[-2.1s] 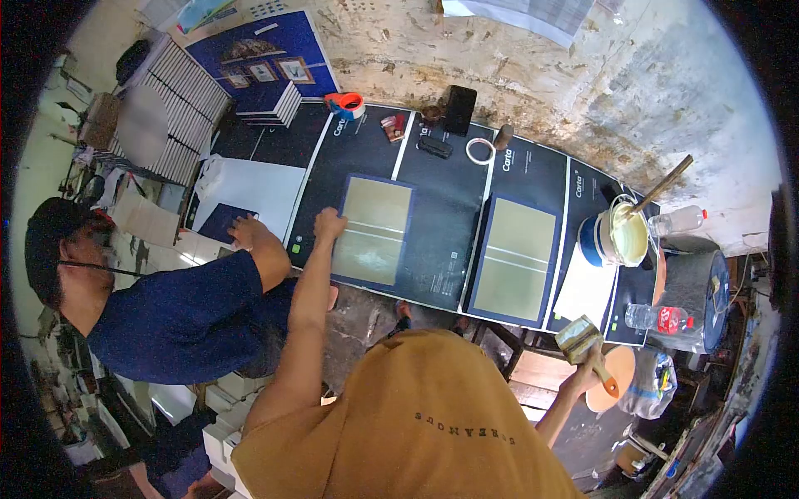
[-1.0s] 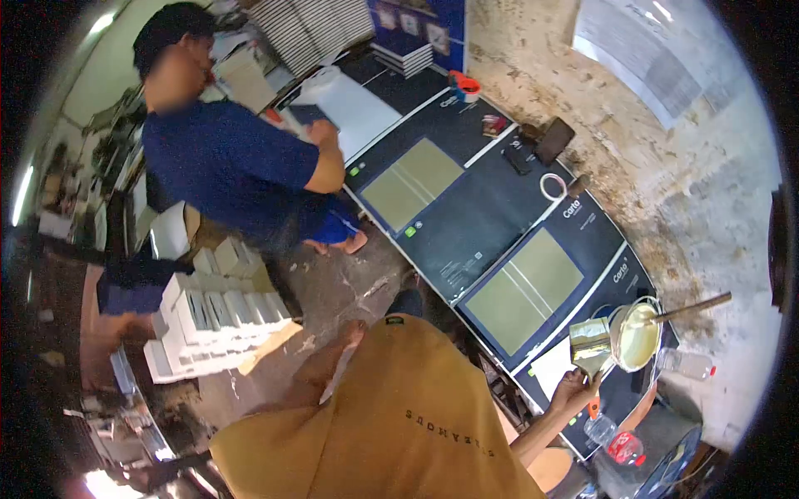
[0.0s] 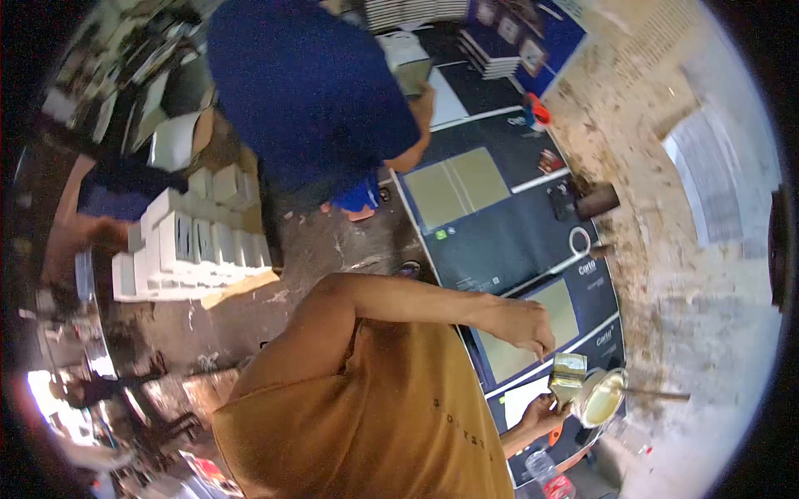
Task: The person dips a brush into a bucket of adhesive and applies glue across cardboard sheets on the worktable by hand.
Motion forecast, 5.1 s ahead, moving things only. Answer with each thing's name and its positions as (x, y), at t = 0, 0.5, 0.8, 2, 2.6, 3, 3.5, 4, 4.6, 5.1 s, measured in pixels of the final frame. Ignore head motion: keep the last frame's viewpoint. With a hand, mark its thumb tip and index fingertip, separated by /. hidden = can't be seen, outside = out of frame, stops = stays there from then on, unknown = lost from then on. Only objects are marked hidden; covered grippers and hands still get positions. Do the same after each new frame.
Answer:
wide glue brush with orange handle: (566, 389) (572, 310) (557, 287) (593, 268) (600, 381) (589, 401) (601, 449) (630, 431) (621, 415) (618, 428)
left hand: (541, 361)/(541, 352) (471, 321)/(456, 319) (352, 281)/(356, 273) (190, 379)/(198, 373) (365, 250)/(365, 257) (415, 231)/(403, 241) (362, 259)/(360, 258) (371, 246)/(367, 252) (363, 269)/(357, 273) (398, 257)/(396, 250)
right hand: (572, 403)/(569, 395) (585, 320)/(577, 311) (572, 296)/(566, 288) (611, 283)/(600, 278) (605, 398)/(600, 391) (590, 425)/(590, 411) (595, 466)/(599, 456) (637, 432)/(632, 434) (628, 413)/(624, 420) (632, 420)/(626, 429)

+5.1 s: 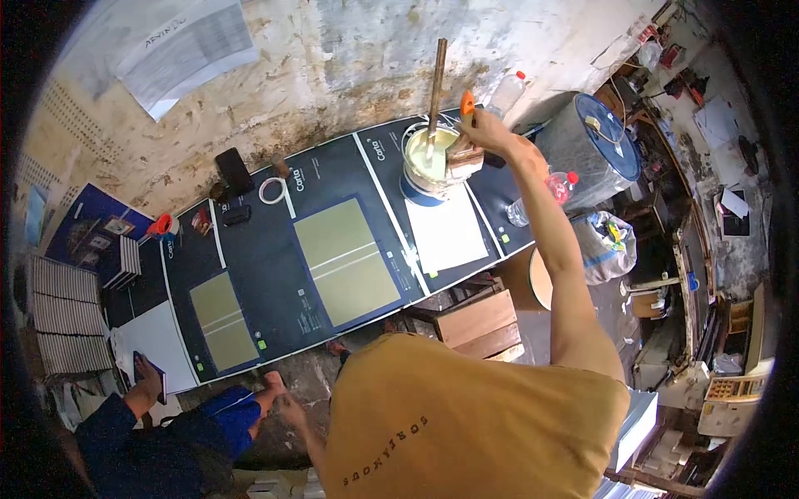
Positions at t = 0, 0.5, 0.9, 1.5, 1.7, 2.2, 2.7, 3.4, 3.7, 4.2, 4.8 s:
wide glue brush with orange handle: (466, 141) (328, 205) (379, 202) (425, 250) (362, 281) (383, 292) (362, 278) (327, 228) (340, 172) (364, 208) (358, 166)
left hand: (281, 387)/(278, 385) (344, 324)/(315, 296) (345, 331)/(313, 296) (345, 331)/(315, 295) (345, 330)/(314, 294) (346, 329)/(316, 294) (351, 328)/(319, 292) (357, 323)/(321, 299) (357, 324)/(320, 298) (355, 323)/(318, 297) (345, 328)/(318, 299)
right hand: (457, 124)/(470, 127) (323, 204)/(306, 183) (367, 202)/(378, 201) (414, 241)/(423, 246) (353, 280)/(362, 275) (373, 287)/(386, 286) (354, 279)/(362, 270) (321, 231)/(328, 223) (327, 178)/(335, 176) (359, 210)/(362, 201) (349, 170)/(355, 164)

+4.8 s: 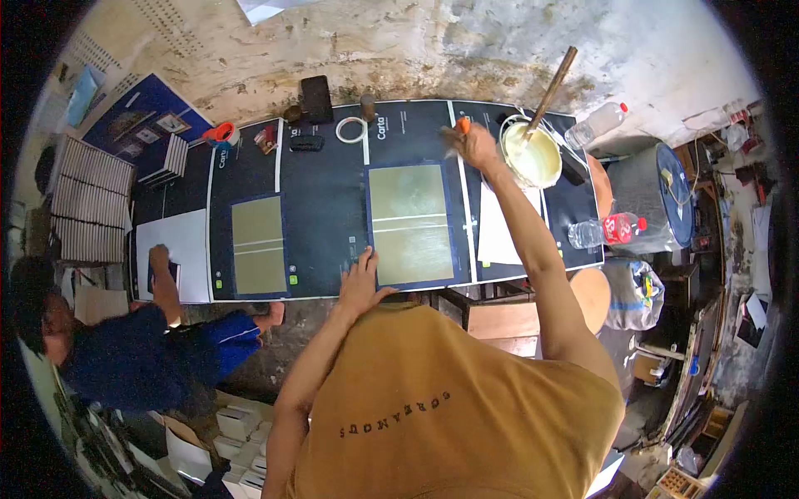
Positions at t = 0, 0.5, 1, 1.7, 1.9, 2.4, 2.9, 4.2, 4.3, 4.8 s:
wide glue brush with orange handle: (457, 136) (395, 131) (374, 161) (384, 203) (447, 210) (455, 239) (475, 276) (485, 196) (448, 185) (383, 143)
right hand: (447, 137)/(454, 132) (392, 135)/(400, 125) (368, 164)/(372, 153) (376, 202)/(383, 199) (437, 205)/(445, 205) (446, 233)/(454, 237) (475, 266)/(481, 275) (475, 193)/(478, 193) (445, 186)/(455, 180) (367, 144)/(383, 140)

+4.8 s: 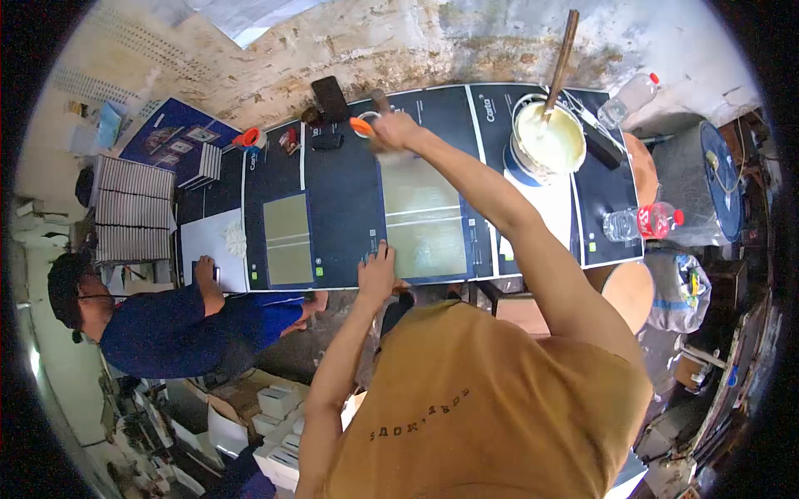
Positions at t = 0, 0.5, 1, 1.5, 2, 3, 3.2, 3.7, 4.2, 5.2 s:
wide glue brush with orange handle: (382, 140) (489, 174) (351, 218) (359, 224) (362, 247) (380, 299) (378, 319) (387, 289) (403, 279) (439, 258)
left hand: (403, 284)/(388, 249) (365, 195)/(370, 200) (432, 157)/(415, 170) (428, 163)/(418, 159) (428, 168)/(416, 165) (430, 172)/(420, 168) (433, 172)/(414, 171) (433, 171)/(416, 167) (435, 167)/(420, 163) (437, 167)/(420, 161)
right hand: (364, 143)/(382, 137) (494, 170)/(494, 170) (357, 220)/(346, 204) (364, 227)/(356, 208) (362, 255)/(354, 234) (381, 305)/(372, 285) (385, 323)/(373, 306) (390, 292)/(380, 274) (404, 279)/(397, 265) (434, 264)/(425, 253)

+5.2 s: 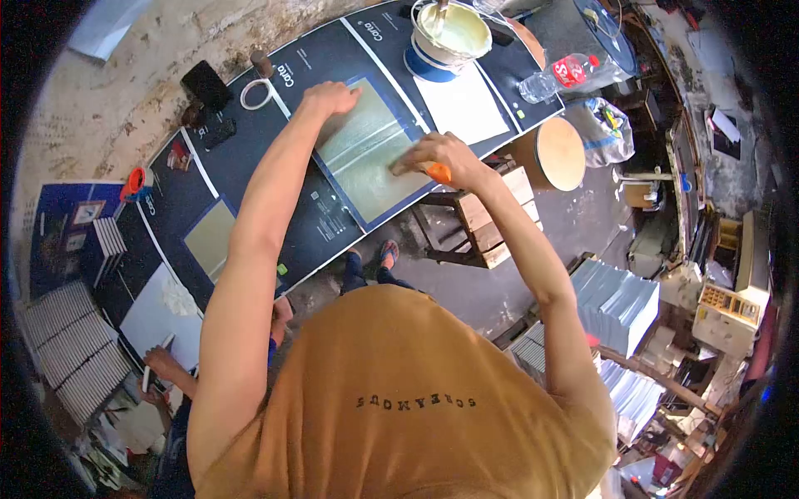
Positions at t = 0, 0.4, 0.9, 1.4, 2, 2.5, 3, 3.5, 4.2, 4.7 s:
wide glue brush with orange handle: (421, 166) (446, 170) (557, 180) (366, 129) (374, 93) (349, 46) (284, 89) (308, 119) (347, 124) (401, 102)
left hand: (363, 88)/(338, 94) (359, 95)/(340, 97) (355, 133)/(340, 122) (390, 212)/(368, 189) (398, 213)/(372, 188) (394, 214)/(368, 187) (393, 214)/(365, 186) (394, 212)/(360, 191) stops
right hand: (418, 174)/(404, 168) (448, 178)/(440, 174) (567, 177)/(565, 168) (353, 126)/(365, 125) (370, 93)/(372, 82) (337, 52)/(340, 48) (277, 100)/(275, 88) (312, 127)/(302, 119) (347, 137)/(338, 130) (397, 114)/(396, 101)

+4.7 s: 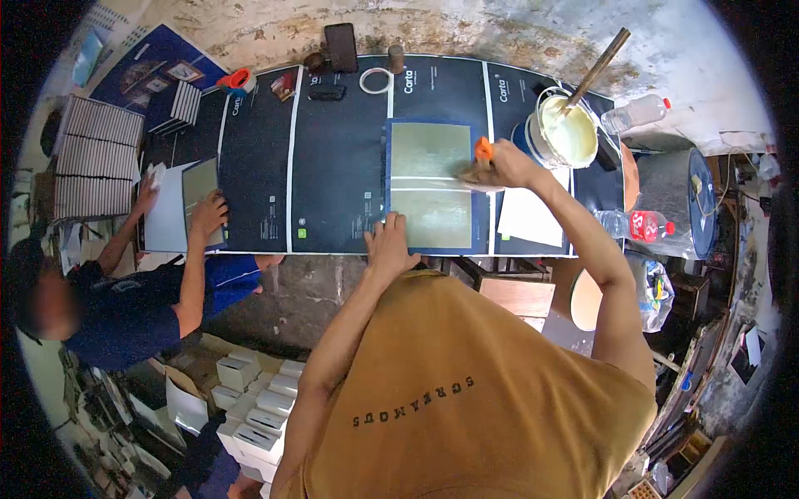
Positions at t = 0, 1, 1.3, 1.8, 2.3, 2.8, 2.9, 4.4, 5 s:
wide glue brush with orange handle: (481, 168) (436, 169) (533, 189) (556, 264) (547, 275) (535, 287) (537, 283) (650, 211) (579, 124)
blue-edged cardboard book cover: (431, 185) (431, 185) (431, 185) (433, 184) (431, 186) (365, 177) (328, 184) (266, 200) (266, 200)
left hand: (415, 256)/(402, 219) (416, 256)/(405, 220) (418, 256)/(407, 218) (420, 250)/(408, 219) (395, 177)/(383, 171) (320, 175)/(315, 171) (287, 182)/(282, 181) (286, 273)/(288, 281) (309, 318)/(319, 322)
right hand: (471, 176)/(478, 165) (429, 169)/(437, 160) (524, 179)/(531, 183) (555, 255)/(560, 260) (552, 265)/(555, 272) (541, 281)/(547, 284) (546, 278)/(550, 281) (663, 236)/(657, 221) (581, 116)/(589, 124)

